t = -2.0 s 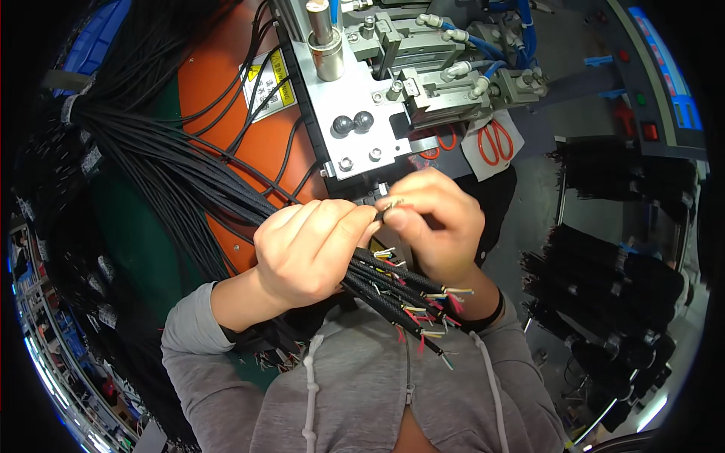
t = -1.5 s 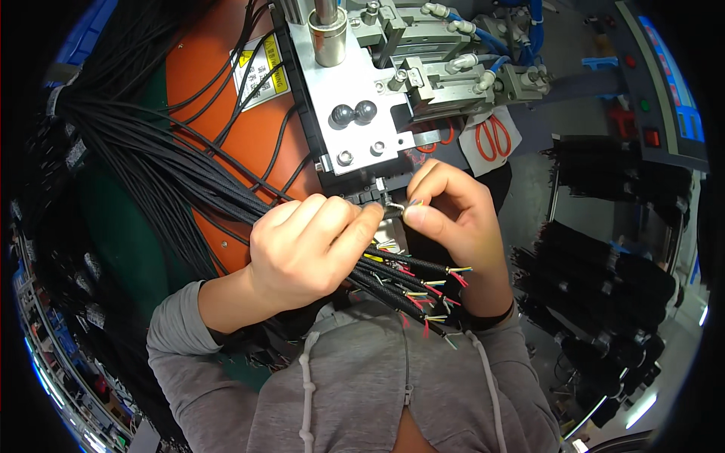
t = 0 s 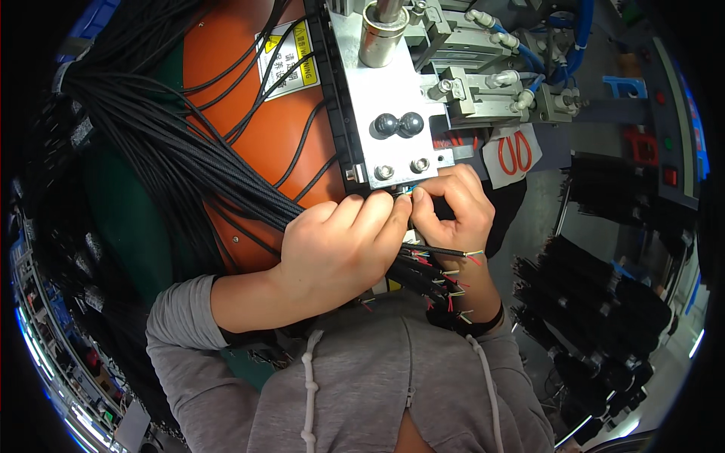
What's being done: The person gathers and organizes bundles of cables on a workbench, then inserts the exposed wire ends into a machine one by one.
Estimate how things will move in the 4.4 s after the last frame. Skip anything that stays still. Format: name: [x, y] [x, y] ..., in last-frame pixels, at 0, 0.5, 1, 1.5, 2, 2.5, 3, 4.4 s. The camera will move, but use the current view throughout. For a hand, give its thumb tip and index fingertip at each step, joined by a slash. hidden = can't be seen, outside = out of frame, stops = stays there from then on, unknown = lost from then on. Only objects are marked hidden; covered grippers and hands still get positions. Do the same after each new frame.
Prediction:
bundle of black cables with exposed wire ends: [227, 177] [219, 166] [220, 168] [217, 169] [220, 169] [228, 177] [218, 159] [206, 140]
left hand: [376, 229]/[399, 197] [370, 219]/[393, 193] [369, 228]/[394, 207] [385, 234]/[383, 218] [376, 231]/[379, 221] [376, 236]/[400, 205] [377, 218]/[399, 190] [394, 223]/[399, 205]
right hand: [419, 190]/[426, 194] [410, 183]/[418, 181] [444, 265]/[456, 251] [404, 219]/[427, 209] [415, 225]/[427, 220] [418, 196]/[427, 197] [413, 185]/[418, 190] [470, 215]/[480, 204]

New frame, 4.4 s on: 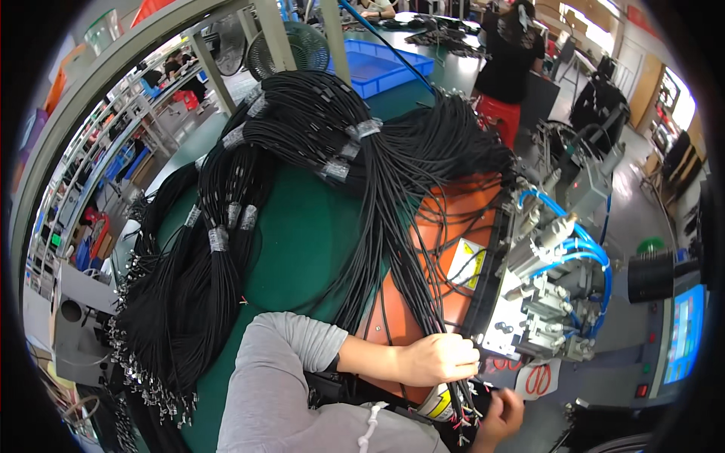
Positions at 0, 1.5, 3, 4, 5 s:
bundle of black cables with exposed wire ends: [404, 266] [399, 261] [398, 255] [407, 273] [416, 286]
right hand: [493, 399]/[503, 394] [478, 423]/[480, 423] [515, 411]/[525, 408] [466, 384]/[483, 374] [474, 377]/[483, 380]

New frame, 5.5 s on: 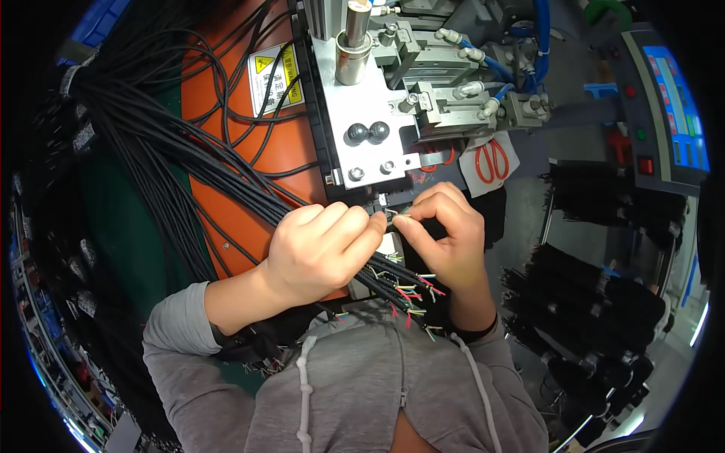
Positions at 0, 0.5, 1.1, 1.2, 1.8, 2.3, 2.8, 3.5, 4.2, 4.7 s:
bundle of black cables with exposed wire ends: [222, 177] [222, 176] [221, 183] [223, 183] [207, 164] [202, 164] [218, 163] [227, 175] stops
left hand: [364, 234]/[373, 221] [365, 234]/[381, 221] [357, 231]/[371, 204] [358, 227]/[379, 203] [354, 223]/[364, 207] [352, 238]/[357, 217] [370, 226]/[369, 210] [361, 224]/[367, 224] [359, 229]/[386, 207] [356, 226]/[372, 203]
right hand: [397, 225]/[411, 220] [400, 224]/[407, 221] [395, 197]/[401, 200] [395, 196]/[401, 198] [391, 192]/[398, 189] [381, 248]/[391, 238] [379, 222]/[399, 212] [400, 226]/[414, 224] [396, 198]/[404, 199] [388, 200]/[395, 200]

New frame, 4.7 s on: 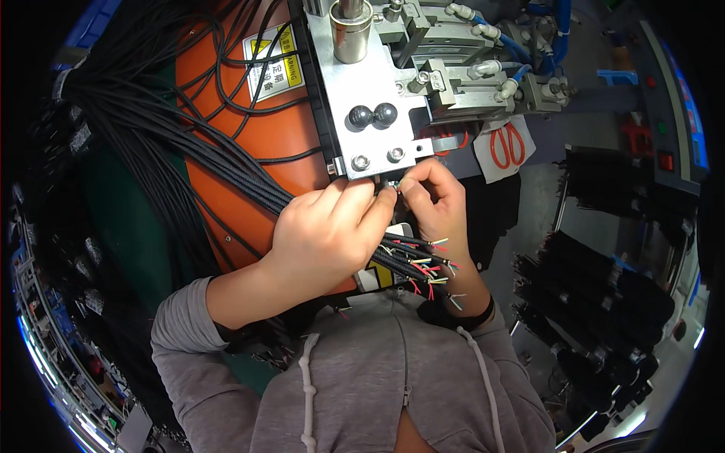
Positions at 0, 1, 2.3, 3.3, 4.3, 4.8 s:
bundle of black cables with exposed wire ends: [227, 172] [218, 168] [215, 179] [209, 166] [209, 168] [215, 179]
left hand: [364, 217]/[380, 193] [379, 234]/[388, 213] [353, 229]/[384, 194] [370, 232]/[378, 210] [360, 232]/[379, 208] [361, 230]/[383, 196]
right hand: [398, 188]/[406, 189] [410, 235]/[420, 212] [404, 188]/[409, 191] [416, 235]/[429, 221] [405, 217]/[415, 210] [403, 191]/[411, 192]

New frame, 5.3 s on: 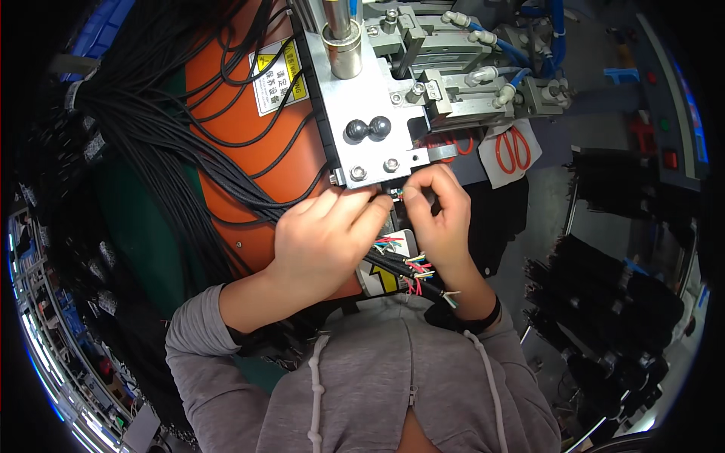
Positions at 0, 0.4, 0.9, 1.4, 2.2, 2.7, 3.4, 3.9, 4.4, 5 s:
left hand: [362, 223]/[382, 197] [345, 229]/[354, 201] [377, 258]/[392, 234] [377, 237]/[376, 219] [365, 235]/[390, 203] [364, 228]/[384, 200] [343, 223]/[349, 203] [373, 264]/[390, 245] [377, 238]/[378, 218] [368, 233]/[391, 210]
right hand: [401, 190]/[410, 190] [383, 234]/[383, 222] [397, 256]/[411, 243] [391, 230]/[412, 217] [411, 194]/[417, 192] [406, 193]/[411, 194] [391, 212]/[394, 201] [407, 269]/[418, 255] [385, 237]/[406, 223] [412, 206]/[420, 200]

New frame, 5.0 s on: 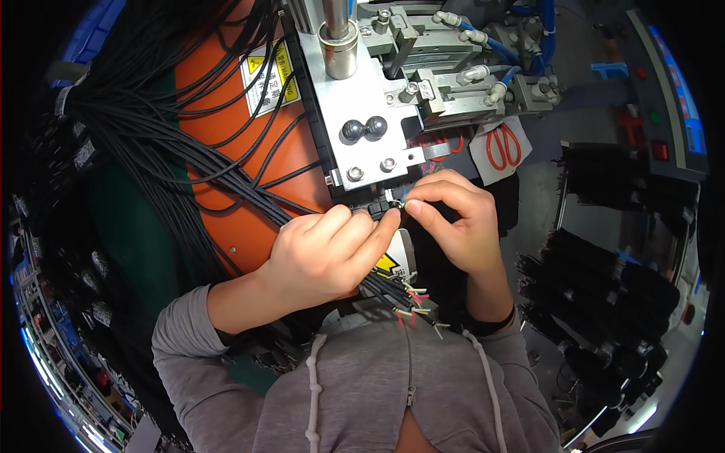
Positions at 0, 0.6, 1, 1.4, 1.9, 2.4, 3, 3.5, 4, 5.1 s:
left hand: [363, 235]/[385, 211] [361, 230]/[380, 200] [352, 222]/[364, 201] [338, 225]/[346, 202] [372, 257]/[377, 233] [361, 231]/[367, 213] [359, 234]/[378, 204] [356, 224]/[379, 198] [346, 230]/[345, 206] [359, 242]/[364, 217]
right hand: [405, 207]/[413, 201] [395, 194]/[403, 194] [395, 186]/[401, 187] [371, 245]/[366, 230] [387, 270]/[410, 250] [392, 219]/[413, 208] [402, 196]/[410, 196] [391, 194]/[399, 196] [399, 224]/[409, 214] [399, 215]/[414, 211]

